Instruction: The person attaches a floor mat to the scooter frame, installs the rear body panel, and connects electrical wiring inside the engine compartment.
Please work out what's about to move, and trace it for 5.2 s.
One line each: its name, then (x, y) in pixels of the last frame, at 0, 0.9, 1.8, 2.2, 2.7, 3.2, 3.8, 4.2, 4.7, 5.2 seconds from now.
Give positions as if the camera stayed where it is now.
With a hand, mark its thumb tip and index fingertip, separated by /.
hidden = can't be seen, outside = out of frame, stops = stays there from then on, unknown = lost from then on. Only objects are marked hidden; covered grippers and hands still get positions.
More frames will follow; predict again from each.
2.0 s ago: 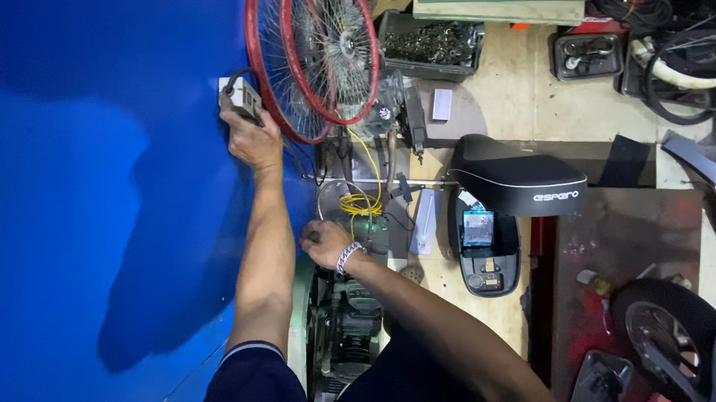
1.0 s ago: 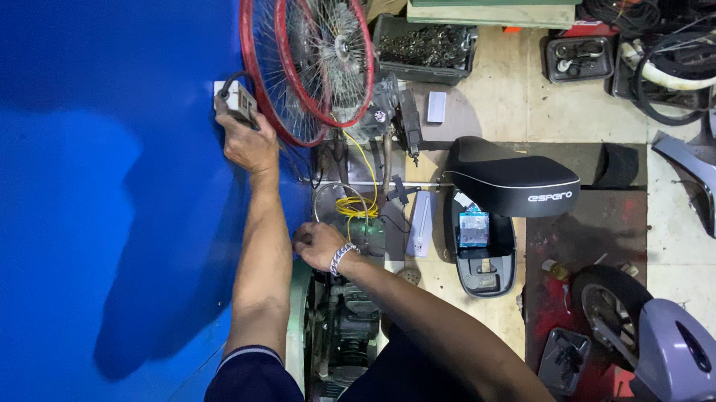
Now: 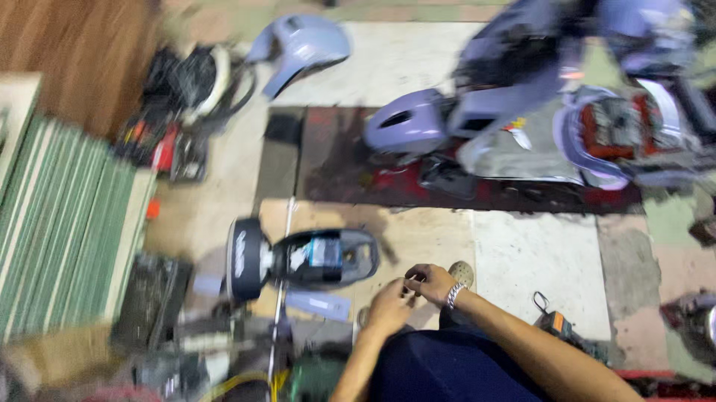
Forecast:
small black tape roll: (415, 277) (663, 219) outside outside hidden hidden hidden hidden hidden hidden
left hand: (405, 301)/(399, 289) (673, 229)/(661, 222) outside outside outside outside outside outside outside outside
right hand: (410, 281)/(409, 275) (640, 251)/(629, 252) outside outside outside outside outside outside outside outside

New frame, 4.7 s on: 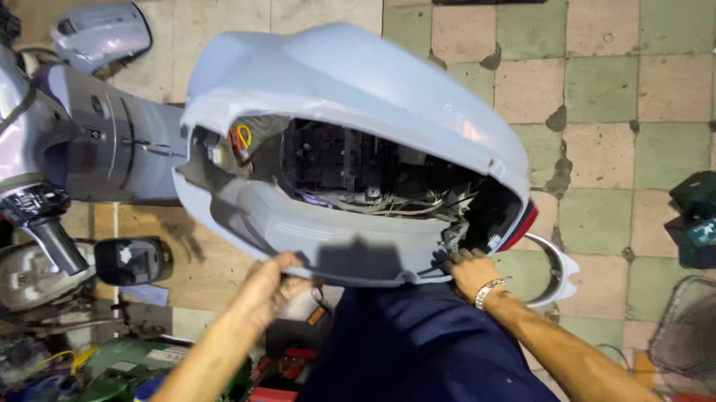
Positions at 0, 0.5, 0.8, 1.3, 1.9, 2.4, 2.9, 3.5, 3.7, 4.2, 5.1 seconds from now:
light blue scooter rear body panel with red tail light: (352, 156) (363, 156) (364, 158) (366, 159) (366, 164) (387, 147) (377, 152) (383, 143) (394, 137) (397, 119) (395, 127)
wire bundle with white connectors: (447, 209) (447, 209) (447, 209) (465, 214) (485, 234) (490, 187) (448, 180) (443, 163) (468, 158) (468, 146) (457, 130)
left hand: (291, 257)/(297, 261) (250, 206)/(265, 222) (261, 205)/(254, 223) (473, 203)/(485, 179) (493, 243)/(493, 245) (471, 198)/(472, 196) (452, 181)/(446, 179) (452, 167)/(448, 162) (469, 164)/(466, 161) (468, 156)/(467, 152) (445, 130)/(442, 137)
right hand: (453, 280)/(445, 265) (424, 263)/(420, 248) (420, 265)/(412, 250) (426, 276)/(415, 259) (438, 277)/(425, 258) (474, 244)/(471, 232) (463, 207)/(454, 199) (449, 201)/(444, 193) (464, 196)/(467, 185) (481, 144)/(479, 119) (473, 140)/(460, 127)

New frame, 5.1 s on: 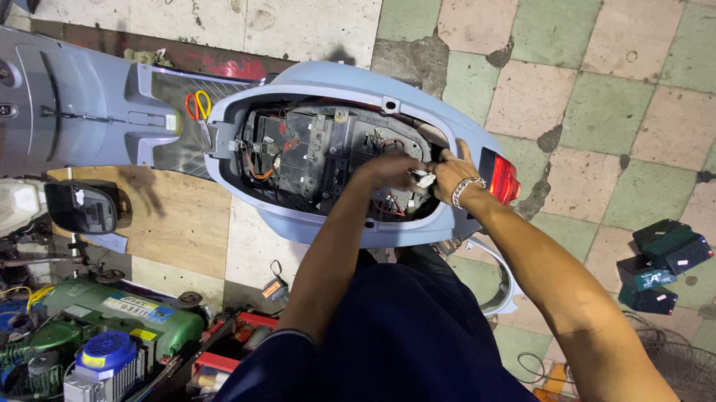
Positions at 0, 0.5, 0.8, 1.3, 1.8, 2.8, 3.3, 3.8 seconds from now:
wire bundle with white connectors: (425, 179) (405, 166) (407, 160) (405, 160) (406, 164) (415, 169) stops
left hand: (418, 166)/(413, 172) (381, 155)/(371, 148) (392, 147)/(376, 134) (386, 158)/(386, 150) (385, 155)/(387, 145) (407, 170)/(401, 170) (408, 170)/(402, 174) (416, 181)/(410, 178)
right hand: (440, 192)/(431, 172) (430, 178)/(427, 153) (433, 177)/(423, 153) (432, 179)/(424, 157) (433, 179)/(426, 155) (428, 171)/(422, 157) (426, 170)/(427, 156) (429, 171)/(432, 157)

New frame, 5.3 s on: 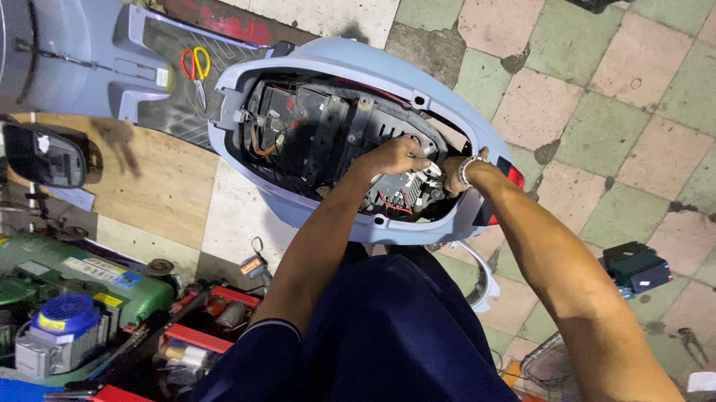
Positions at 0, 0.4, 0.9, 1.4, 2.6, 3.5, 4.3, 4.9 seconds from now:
wire bundle with white connectors: (433, 170) (422, 180) (437, 169) (435, 169) (424, 163) (426, 166) stops
left hand: (428, 166)/(419, 160) (410, 186)/(407, 180) (426, 154)/(434, 146) (425, 173)/(429, 162) (409, 155)/(413, 145) (417, 163)/(414, 160) (421, 167)/(420, 161) (419, 175)/(421, 164)
right hand: (439, 192)/(453, 184) (459, 179)/(451, 163) (448, 188)/(450, 162) (445, 187)/(446, 158) (438, 174)/(435, 171) stops

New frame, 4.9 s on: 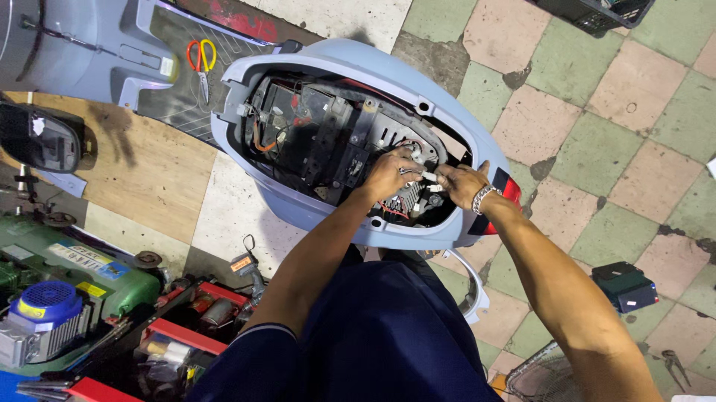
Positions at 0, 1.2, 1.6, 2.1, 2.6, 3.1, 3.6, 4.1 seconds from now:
left hand: (418, 180)/(421, 169) (420, 188)/(421, 178) (424, 183)/(426, 173) (428, 186)/(430, 174) (429, 186)/(433, 173) (430, 172)/(431, 155) (432, 189)/(435, 179) (423, 189)/(426, 179)
right hand: (439, 179)/(438, 177) (438, 183)/(441, 188) (435, 184)/(436, 182) (437, 187)/(437, 184) (439, 188)/(438, 184) (452, 201)/(443, 168) (447, 192)/(445, 166) (446, 197)/(443, 167)

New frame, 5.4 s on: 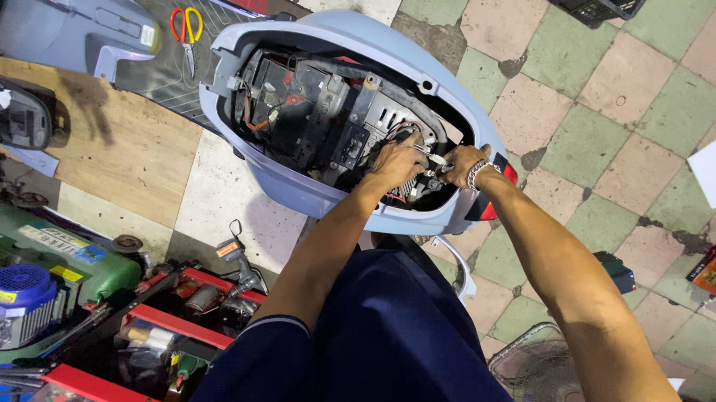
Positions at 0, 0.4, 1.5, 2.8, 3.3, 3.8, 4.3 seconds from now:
left hand: (421, 173)/(423, 166) (414, 151)/(414, 141) (424, 144)/(420, 136) (423, 148)/(419, 144) (422, 150)/(424, 146) (416, 151)/(421, 148) (413, 151)/(421, 146)
right hand: (440, 182)/(447, 165) (434, 177)/(447, 172) (441, 163)/(451, 155) (444, 171)/(439, 159) (443, 171)/(441, 161) (437, 173)/(437, 162) (455, 166)/(442, 148)

